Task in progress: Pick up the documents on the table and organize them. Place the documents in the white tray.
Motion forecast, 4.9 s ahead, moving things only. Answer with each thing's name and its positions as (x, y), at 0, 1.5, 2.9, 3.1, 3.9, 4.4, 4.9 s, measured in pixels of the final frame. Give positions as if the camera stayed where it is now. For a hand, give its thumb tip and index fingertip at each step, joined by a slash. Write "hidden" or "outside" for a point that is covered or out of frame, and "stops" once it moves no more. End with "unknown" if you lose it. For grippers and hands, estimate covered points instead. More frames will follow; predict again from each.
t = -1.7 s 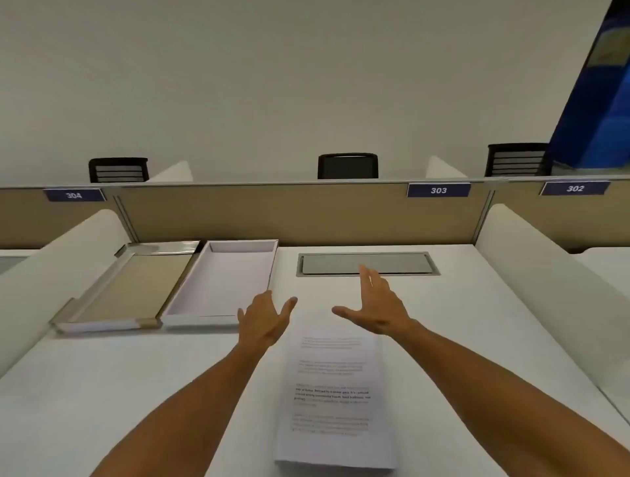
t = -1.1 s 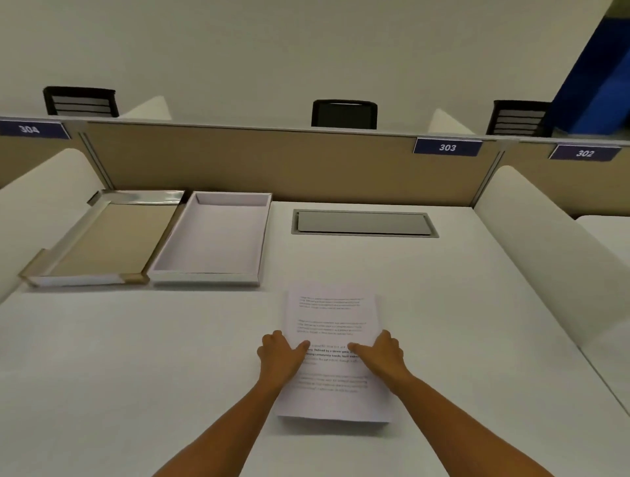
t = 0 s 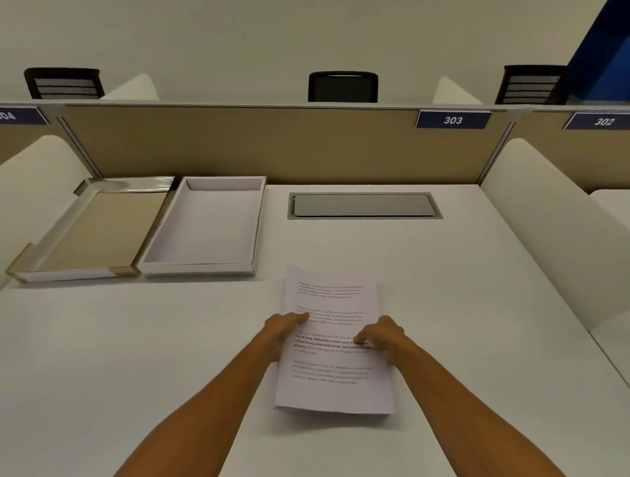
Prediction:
stack of printed documents: (333, 338) (334, 300) (329, 295) (328, 295) (289, 317) (216, 264) (193, 206)
left hand: (310, 320)/(302, 325) (305, 309)/(297, 285) (303, 304)/(291, 284) (303, 307)/(293, 289) (264, 301)/(260, 301) (187, 245)/(184, 253) (177, 195)/(176, 201)
right hand: (353, 340)/(371, 331) (358, 301)/(364, 282) (344, 299)/(352, 279) (346, 305)/(350, 289) (319, 285)/(315, 291) (257, 242)/(253, 249) (232, 196)/(227, 200)

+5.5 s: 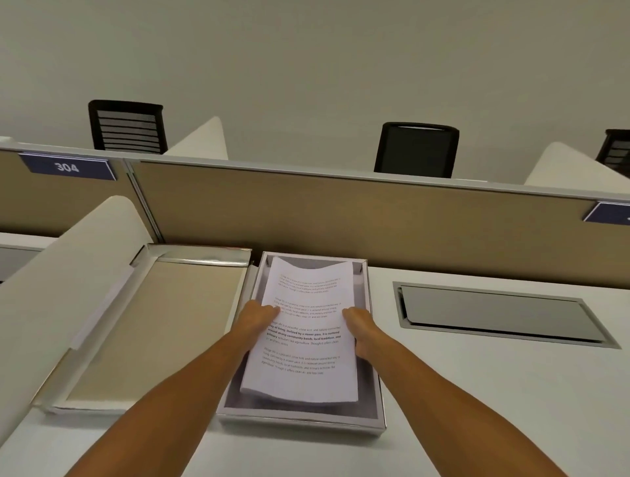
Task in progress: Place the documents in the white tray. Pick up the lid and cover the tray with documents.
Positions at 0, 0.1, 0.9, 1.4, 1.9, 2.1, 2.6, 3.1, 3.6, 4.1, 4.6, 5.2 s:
gold-edged cardboard box lid: (153, 327) (153, 327) (153, 327) (153, 327) (153, 327) (153, 327) (153, 327) (153, 327) (167, 328) (166, 304) (265, 297) (303, 317)
left hand: (278, 309)/(273, 313) (278, 310)/(272, 314) (279, 315)/(268, 318) (275, 309)/(267, 313) (232, 331)/(225, 324) (229, 334)/(222, 334) (226, 337)/(228, 349) (136, 371)/(90, 367) (82, 413)/(72, 417) (129, 359)/(63, 346) (268, 369)/(241, 335) (258, 353)/(233, 328)
right hand: (343, 313)/(333, 319) (343, 315)/(333, 319) (337, 317)/(335, 318) (342, 317)/(343, 317) (306, 319)/(321, 295) (277, 328)/(292, 301) (272, 338)/(284, 308) (265, 342)/(276, 313) (266, 339)/(276, 308) (262, 327)/(275, 301) (282, 252)/(274, 272) (343, 326)/(359, 319)

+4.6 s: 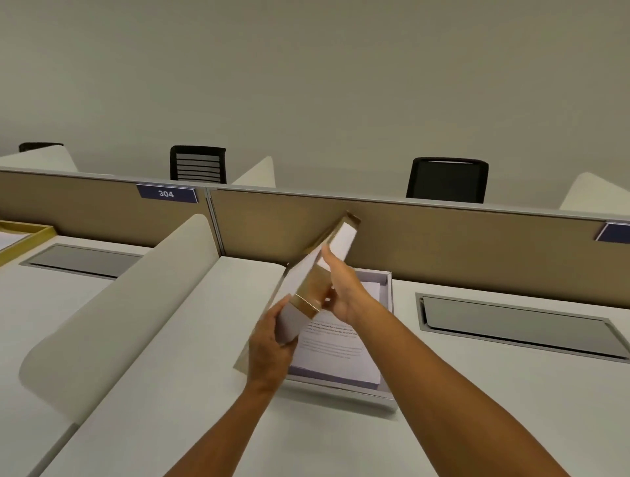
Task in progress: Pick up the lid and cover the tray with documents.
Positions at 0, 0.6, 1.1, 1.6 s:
gold-edged cardboard box lid: (305, 287) (335, 311) (339, 323) (340, 330)
left hand: (306, 330)/(289, 304) (299, 326)/(280, 310) (285, 329)/(280, 335) (289, 341)/(280, 325)
right hand: (320, 245)/(313, 264) (365, 312)/(380, 312) (386, 335)/(396, 330) (381, 353)/(398, 335)

